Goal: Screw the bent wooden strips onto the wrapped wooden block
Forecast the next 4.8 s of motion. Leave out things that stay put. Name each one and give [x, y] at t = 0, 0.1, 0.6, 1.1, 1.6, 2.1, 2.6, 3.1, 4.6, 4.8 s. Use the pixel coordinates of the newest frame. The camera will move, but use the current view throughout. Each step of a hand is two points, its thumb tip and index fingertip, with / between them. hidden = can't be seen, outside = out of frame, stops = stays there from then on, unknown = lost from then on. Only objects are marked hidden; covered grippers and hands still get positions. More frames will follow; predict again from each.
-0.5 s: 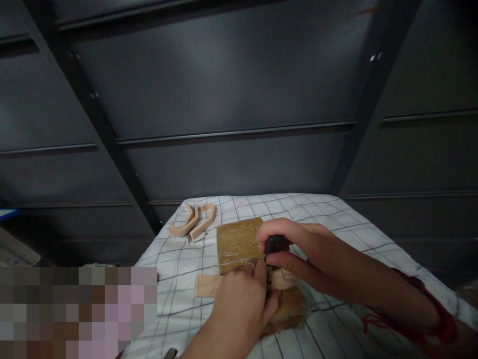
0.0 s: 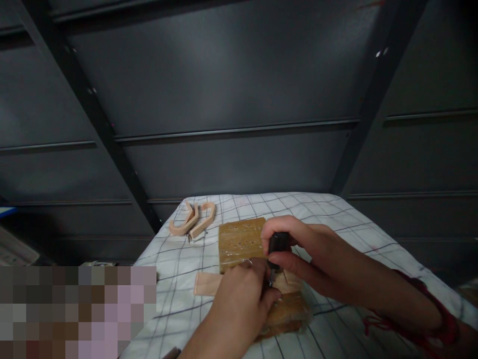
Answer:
black-handled screwdriver: [277, 248] [278, 247] [276, 258] [277, 266] [280, 254] [272, 249] [281, 256] [273, 253] [273, 250] [273, 255]
right hand: [276, 256]/[261, 244] [275, 255]/[261, 244] [272, 266]/[258, 263] [271, 273]/[255, 270] [275, 267]/[265, 249] [278, 256]/[251, 235] [268, 268]/[265, 254] [271, 262]/[252, 244] [271, 254]/[255, 235] [282, 251]/[252, 239]

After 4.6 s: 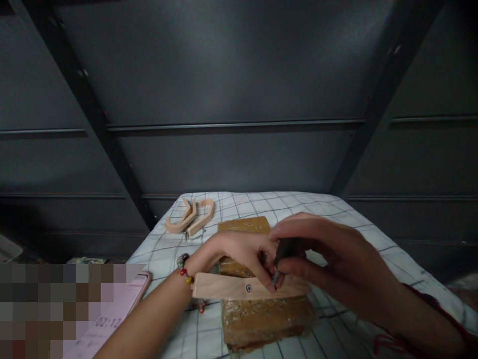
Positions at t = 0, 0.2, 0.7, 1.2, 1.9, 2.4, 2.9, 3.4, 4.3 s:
right hand: [282, 257]/[267, 236] [294, 254]/[264, 240] [285, 258]/[267, 244] [280, 262]/[283, 248] [284, 265]/[283, 250] [289, 256]/[268, 243] [280, 264]/[288, 241] [294, 252]/[280, 240] [286, 253]/[293, 250]

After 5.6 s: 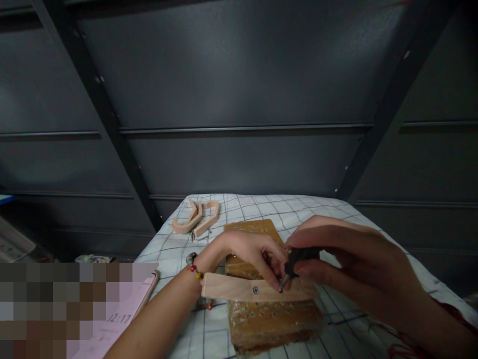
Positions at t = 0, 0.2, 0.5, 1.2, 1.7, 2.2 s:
right hand: [295, 264]/[288, 258] [303, 252]/[275, 242] [300, 270]/[291, 258] [304, 261]/[275, 244] [294, 276]/[293, 255] [299, 262]/[278, 247]

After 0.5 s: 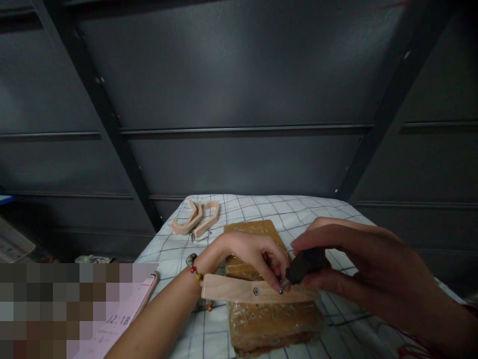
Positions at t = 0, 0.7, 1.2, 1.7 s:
right hand: [301, 272]/[292, 260] [304, 262]/[276, 245] [295, 277]/[293, 256] [300, 264]/[279, 248]

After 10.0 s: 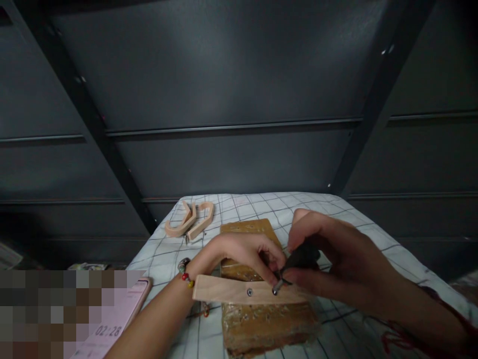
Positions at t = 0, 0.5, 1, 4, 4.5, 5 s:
black-handled screwdriver: [297, 260] [290, 259] [293, 261] [285, 260] [283, 264] [284, 257]
left hand: [276, 289]/[275, 283] [276, 292]/[283, 287] [274, 289]/[284, 286] unknown
right hand: [282, 268]/[292, 256] [292, 268]/[266, 249] [282, 268]/[283, 261] [283, 267]/[269, 254] [275, 272]/[267, 253] [273, 258]/[268, 243]

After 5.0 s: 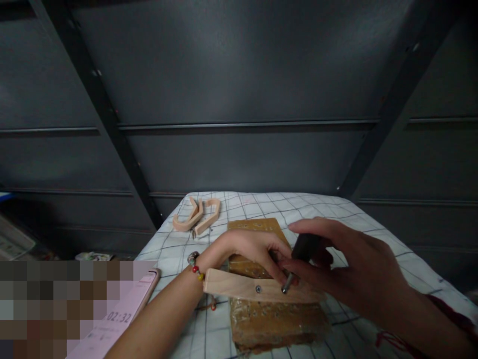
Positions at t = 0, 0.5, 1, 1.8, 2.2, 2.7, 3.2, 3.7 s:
left hand: [284, 288]/[288, 285] [284, 287]/[294, 286] [283, 289]/[297, 284] [283, 288]/[293, 285] [283, 289]/[297, 285] [284, 288]/[291, 283] [283, 289]/[294, 284] [283, 287]/[280, 277]
right hand: [288, 255]/[285, 240] [314, 253]/[293, 244] [303, 257]/[302, 249] [303, 248]/[290, 242] [301, 255]/[299, 245] [298, 258]/[293, 249] [295, 260]/[298, 249] [294, 257]/[294, 247]

